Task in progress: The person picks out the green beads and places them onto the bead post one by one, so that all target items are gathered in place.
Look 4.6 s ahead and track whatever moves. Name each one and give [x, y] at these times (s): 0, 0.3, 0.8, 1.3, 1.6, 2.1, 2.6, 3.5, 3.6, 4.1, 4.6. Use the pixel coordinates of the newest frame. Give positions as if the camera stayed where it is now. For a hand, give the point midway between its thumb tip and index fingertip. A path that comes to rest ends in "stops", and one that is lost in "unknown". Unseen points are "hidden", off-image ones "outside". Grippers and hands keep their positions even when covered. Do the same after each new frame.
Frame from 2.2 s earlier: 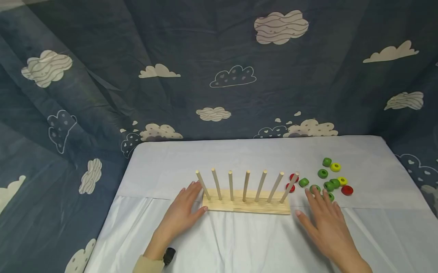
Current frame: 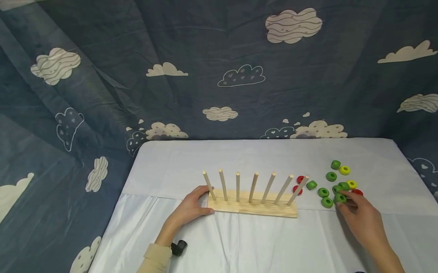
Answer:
green wooden bead: [339, 199] [339, 194] [332, 185] [331, 178] [330, 174] [327, 166] [317, 162] [279, 156] [275, 157] [257, 157] [242, 159]
right hand: [344, 198] [343, 194] [338, 184] [334, 176] [333, 173] [330, 167] [320, 163] [284, 161] [280, 161] [261, 161] [247, 162]

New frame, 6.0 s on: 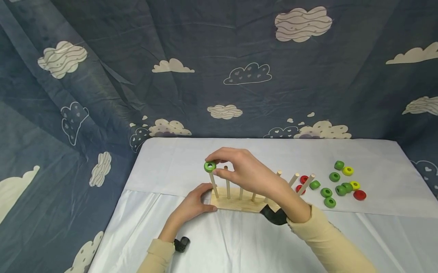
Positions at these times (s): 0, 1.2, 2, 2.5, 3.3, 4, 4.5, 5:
green wooden bead: [210, 167] [217, 196] stops
right hand: [217, 169] [219, 167] [235, 193] [249, 210] [288, 217] [327, 207] [340, 205] [337, 202]

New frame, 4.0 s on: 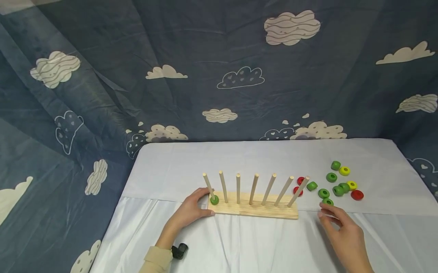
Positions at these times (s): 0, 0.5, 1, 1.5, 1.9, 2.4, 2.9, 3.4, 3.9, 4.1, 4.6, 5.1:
green wooden bead: [328, 202] [328, 202] [327, 203] [328, 203] [330, 203] [330, 194] [328, 185] [323, 177] [322, 166] [320, 164] [311, 160] [295, 156]
right hand: [324, 208] [337, 205] [334, 203] [333, 203] [335, 202] [334, 192] [331, 183] [326, 175] [325, 167] [324, 165] [315, 161] [299, 159]

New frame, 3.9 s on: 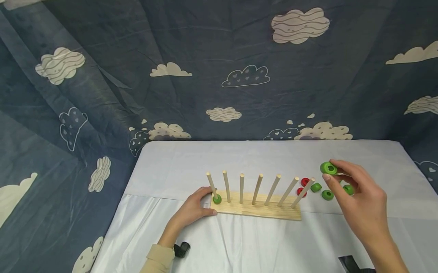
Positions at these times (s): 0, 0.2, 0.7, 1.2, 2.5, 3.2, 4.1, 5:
green wooden bead: [328, 168] [327, 166] [318, 161] [301, 157] [240, 159] [218, 163] [209, 172] [216, 197]
right hand: [331, 169] [330, 167] [321, 163] [305, 160] [246, 163] [224, 165] [214, 174] [216, 172]

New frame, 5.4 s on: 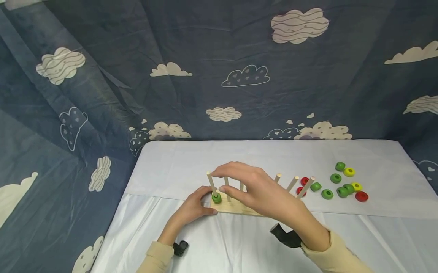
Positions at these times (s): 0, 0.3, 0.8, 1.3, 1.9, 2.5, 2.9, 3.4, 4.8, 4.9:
right hand: [223, 185] [229, 203] [243, 215] [263, 223] [293, 219] [329, 206] [342, 198] [348, 190] [351, 196] [351, 196]

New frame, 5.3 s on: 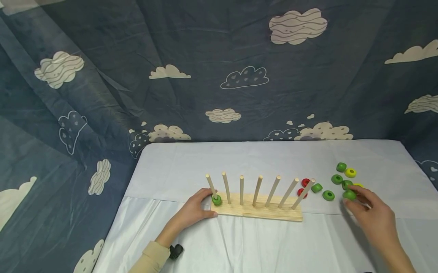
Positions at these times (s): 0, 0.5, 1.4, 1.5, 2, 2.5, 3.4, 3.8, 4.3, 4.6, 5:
green wooden bead: [349, 196] [347, 190] [338, 180] [338, 180] [332, 173] [321, 166] [293, 163] [279, 162] [260, 161] [247, 162] [234, 165]
right hand: [351, 191] [351, 189] [340, 179] [339, 178] [333, 172] [325, 168] [300, 168] [286, 167] [267, 166] [255, 167] [243, 168]

